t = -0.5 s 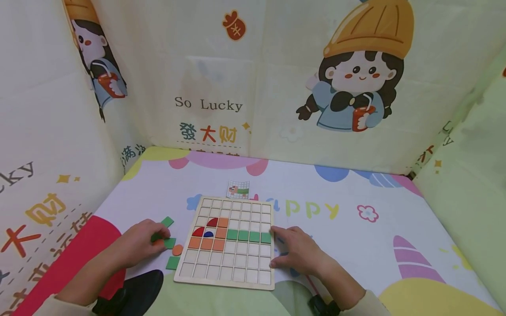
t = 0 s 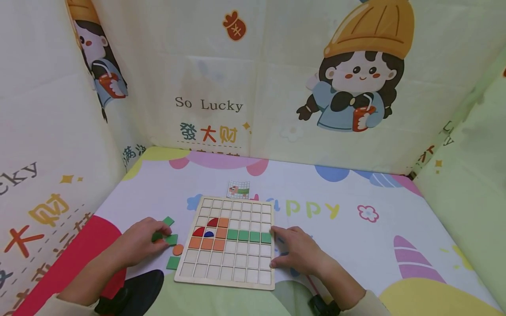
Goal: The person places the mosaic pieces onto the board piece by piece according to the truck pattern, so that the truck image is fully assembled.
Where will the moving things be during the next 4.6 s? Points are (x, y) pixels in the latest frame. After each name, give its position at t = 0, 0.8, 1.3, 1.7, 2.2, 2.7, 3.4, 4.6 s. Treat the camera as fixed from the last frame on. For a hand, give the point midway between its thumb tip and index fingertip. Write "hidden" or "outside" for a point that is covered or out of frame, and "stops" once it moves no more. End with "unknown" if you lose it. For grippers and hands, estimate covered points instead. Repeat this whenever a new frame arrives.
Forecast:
green square tile: (172, 240) (196, 240) (221, 242) (239, 245) (252, 247) (260, 247) (264, 249) (266, 249)
left hand: (166, 248) (192, 248) (218, 247) (236, 248) (249, 250) (258, 250) (263, 251) (264, 251)

